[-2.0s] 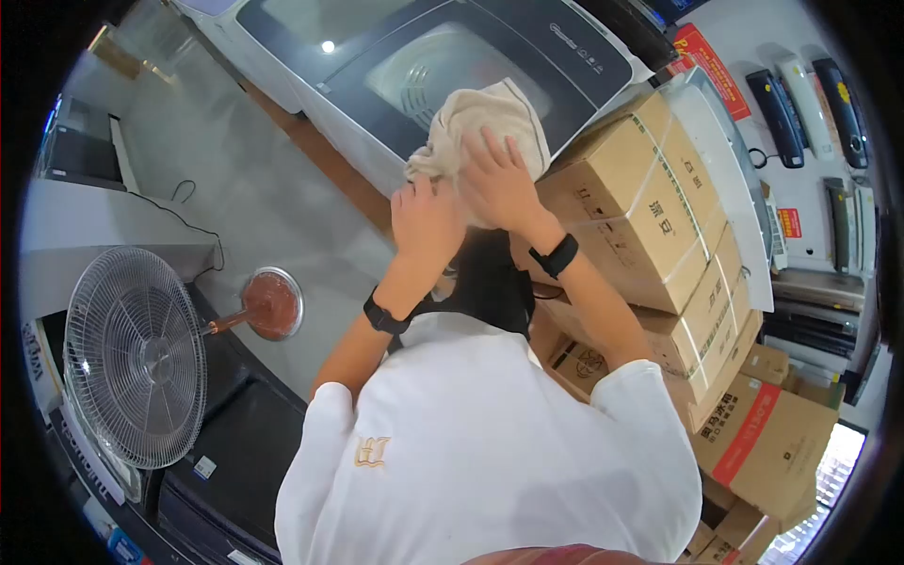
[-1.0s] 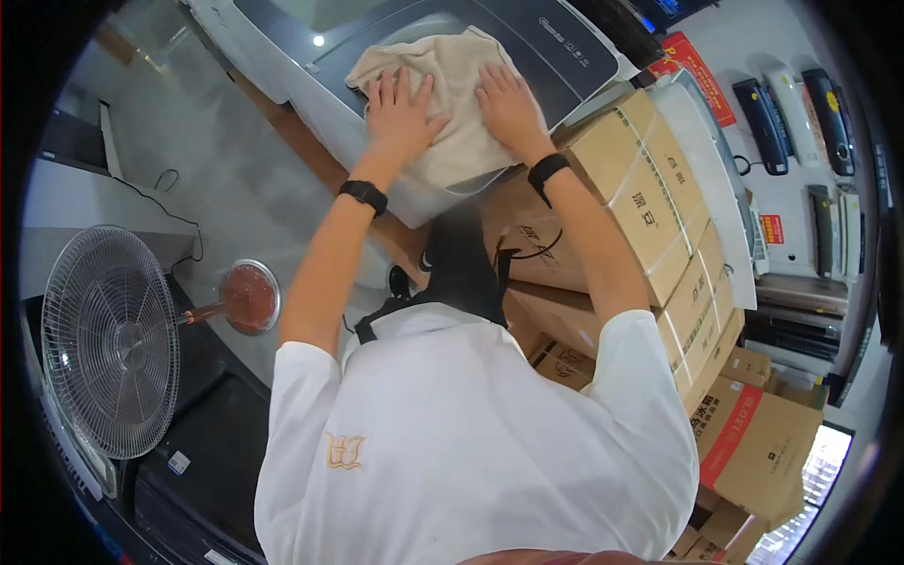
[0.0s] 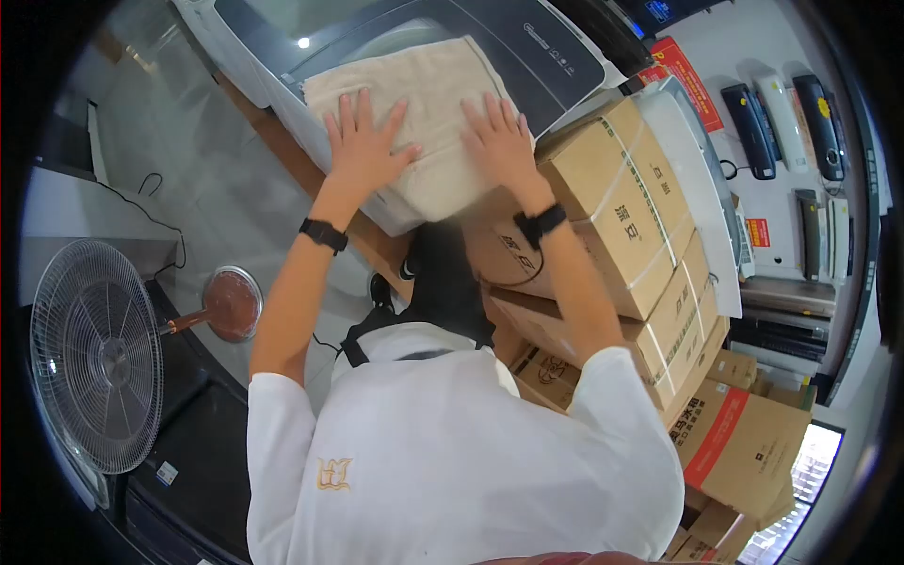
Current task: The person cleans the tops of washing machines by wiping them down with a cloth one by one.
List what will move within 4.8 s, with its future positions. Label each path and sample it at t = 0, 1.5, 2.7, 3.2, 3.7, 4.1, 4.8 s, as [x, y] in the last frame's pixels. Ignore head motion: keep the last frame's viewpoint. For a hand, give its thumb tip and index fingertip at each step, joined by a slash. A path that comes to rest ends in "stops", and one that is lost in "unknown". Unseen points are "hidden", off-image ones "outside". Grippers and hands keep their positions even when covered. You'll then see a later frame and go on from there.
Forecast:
beige cloth: [427, 120] [423, 118] [416, 120] [405, 144] [370, 136] [364, 88] [342, 35]
left hand: [415, 148]/[402, 102] [404, 147]/[391, 99] [416, 141]/[407, 97] [376, 105]/[359, 65] [332, 83]/[313, 55] [333, 93]/[321, 59] [321, 39]/[311, 10]
right hand: [462, 136]/[465, 103] [470, 120]/[478, 89] [435, 128]/[435, 100] [427, 105]/[411, 67] [384, 75]/[374, 53] [393, 53]/[395, 31] [373, 6]/outside

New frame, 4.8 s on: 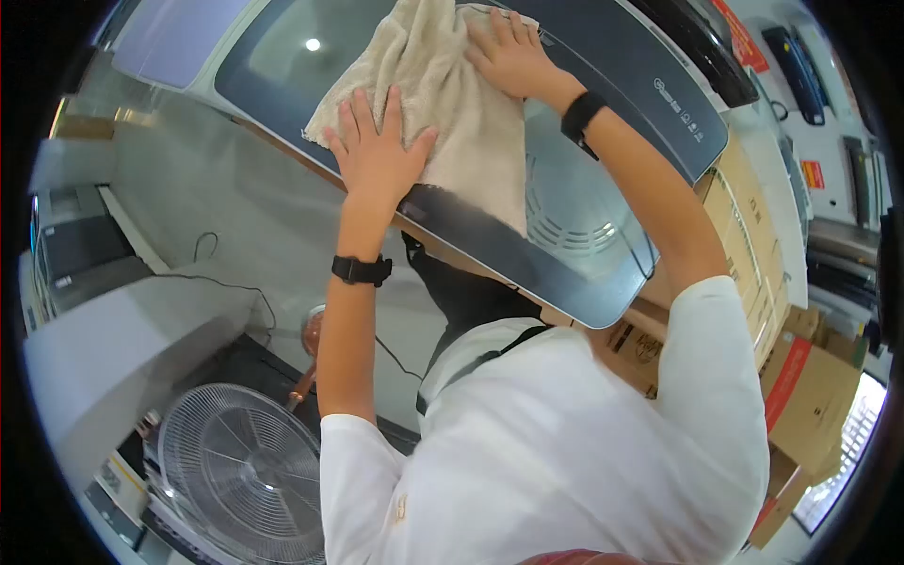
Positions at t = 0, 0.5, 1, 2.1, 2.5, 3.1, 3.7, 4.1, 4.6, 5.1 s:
beige cloth: [445, 110] [412, 102] [404, 97] [442, 68] [398, 78] [346, 74] [296, 46] [300, 59] [279, 51] [295, 57]
left hand: [429, 132]/[392, 86] [403, 158]/[387, 99] [406, 150]/[390, 89] [382, 117]/[402, 64] [335, 133]/[337, 71] [316, 128]/[308, 75] [291, 100]/[278, 53] [280, 100]/[262, 61] [269, 82]/[253, 52] [276, 71]/[257, 55]
right hand: [464, 54]/[462, 20] [446, 160]/[451, 137] [436, 150]/[443, 133] [440, 156]/[444, 101] [467, 145]/[478, 91] [385, 133]/[379, 96] [328, 73]/[322, 51] [353, 56]/[337, 37] [308, 89]/[297, 69] [255, 177]/[241, 140]

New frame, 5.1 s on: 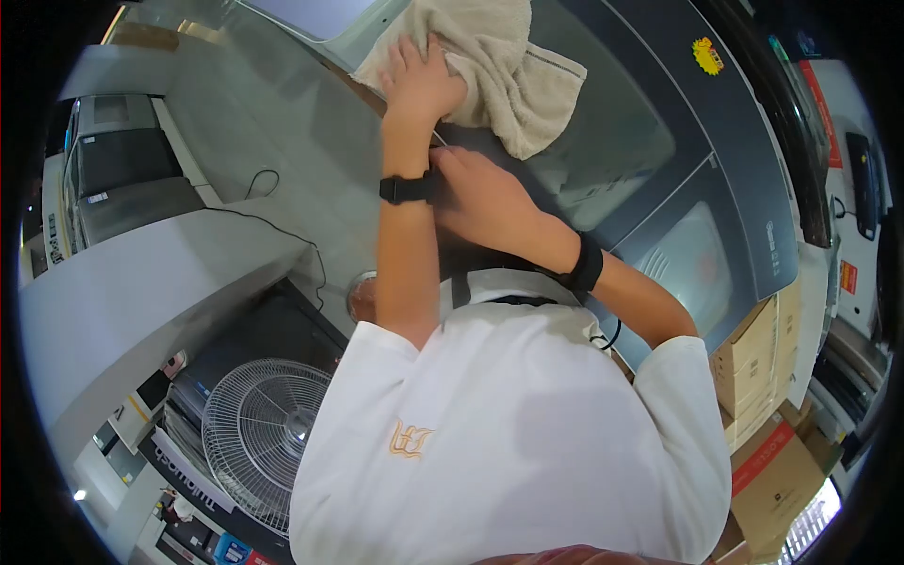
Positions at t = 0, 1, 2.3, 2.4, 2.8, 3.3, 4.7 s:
beige cloth: [487, 68] [508, 86] [508, 86] [508, 86] [482, 62] [498, 108] [519, 77]
left hand: [455, 69]/[428, 36] [429, 10]/[457, 9] [461, 17]/[488, 22] [481, 26]/[504, 34] [452, 64]/[437, 28] [478, 145]/[447, 97] [590, 131]/[561, 79]
right hand: [438, 210]/[427, 160] [454, 246]/[446, 205] [462, 236]/[406, 186] [450, 237]/[394, 187] [514, 163]/[496, 141] [562, 146]/[554, 105] [588, 19]/[566, 18]

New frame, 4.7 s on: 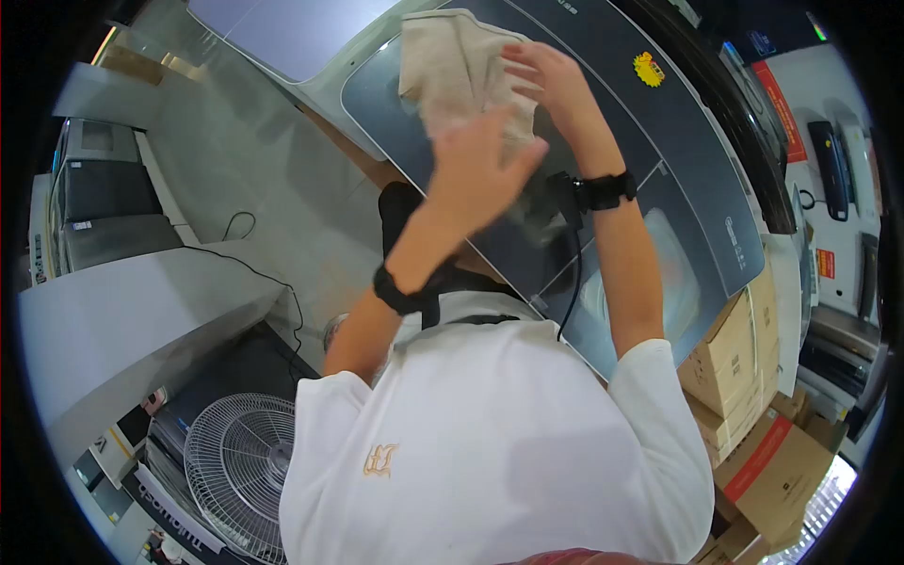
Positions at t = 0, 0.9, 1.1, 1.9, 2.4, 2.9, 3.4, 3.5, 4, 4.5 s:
beige cloth: [463, 73] [463, 73] [463, 73] [478, 111] [542, 119] [498, 146] [533, 103] [512, 95] [429, 145] [296, 387]
left hand: [531, 149]/[503, 105] [585, 248]/[581, 229] [582, 246]/[578, 217] [430, 158]/[416, 139] [531, 189]/[529, 163] [411, 163]/[398, 129] [479, 163]/[475, 135] [465, 151]/[460, 119] [426, 185]/[412, 171] [317, 396]/[311, 398]
right hand: [527, 49]/[508, 50] [559, 42]/[535, 46] [500, 67]/[487, 65] [531, 146]/[528, 116] [569, 141]/[586, 108] [563, 126]/[557, 114] [517, 144]/[518, 119] [488, 169]/[492, 133] [453, 229]/[441, 210] [330, 361]/[330, 363]

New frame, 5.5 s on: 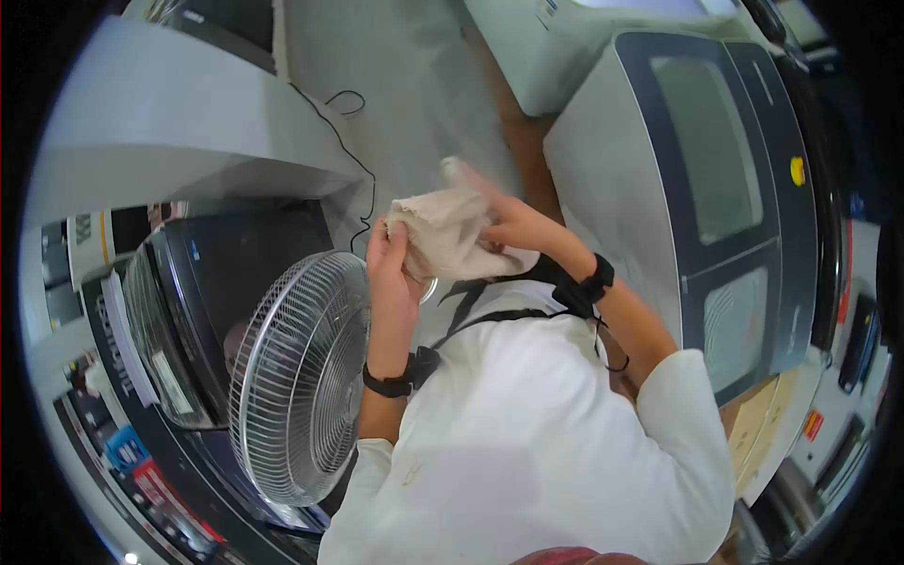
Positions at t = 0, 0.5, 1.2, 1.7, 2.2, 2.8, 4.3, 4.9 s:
beige cloth: [449, 233] [460, 131] outside outside outside outside outside outside
left hand: [396, 220]/[406, 204] [411, 104]/[417, 101] outside outside outside outside outside outside
right hand: [473, 234]/[468, 164] [508, 126]/[506, 131] outside outside outside outside outside outside

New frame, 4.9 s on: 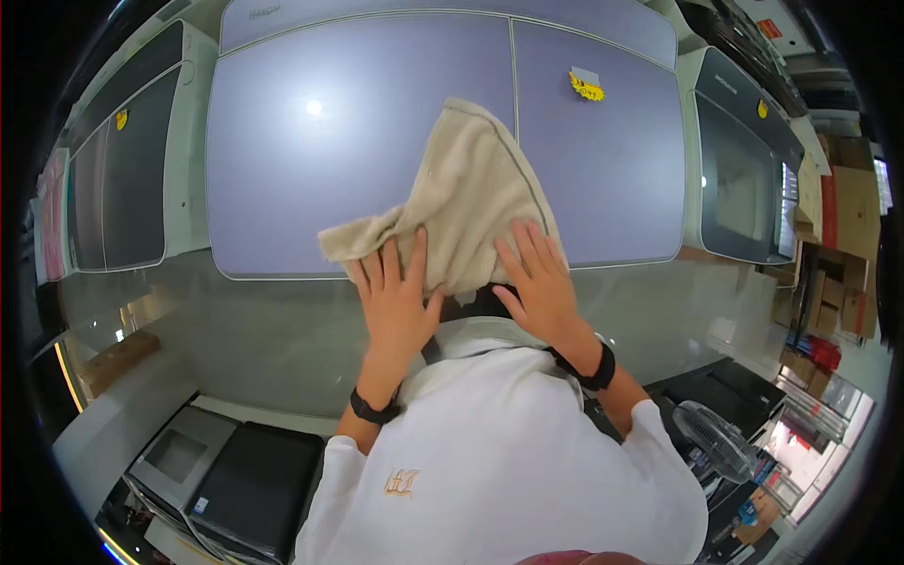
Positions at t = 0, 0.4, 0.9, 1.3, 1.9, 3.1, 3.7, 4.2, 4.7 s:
beige cloth: [459, 205] [513, 188] [604, 181] [620, 193] [625, 163] [516, 206] [303, 215] [282, 198] [263, 93]
left hand: [440, 286]/[418, 231] [500, 259]/[485, 194] [573, 232]/[577, 178] [589, 255]/[602, 213] [596, 212]/[606, 165] [477, 243]/[456, 203] [287, 242]/[257, 214] [260, 251]/[257, 199] [257, 133]/[253, 99]
right hand: [501, 290]/[503, 240] [558, 232]/[567, 192] [646, 201]/[647, 170] [665, 223]/[661, 192] [672, 184]/[660, 160] [587, 212]/[559, 205] [362, 242]/[334, 240] [346, 189]/[318, 189] [293, 98]/[267, 86]

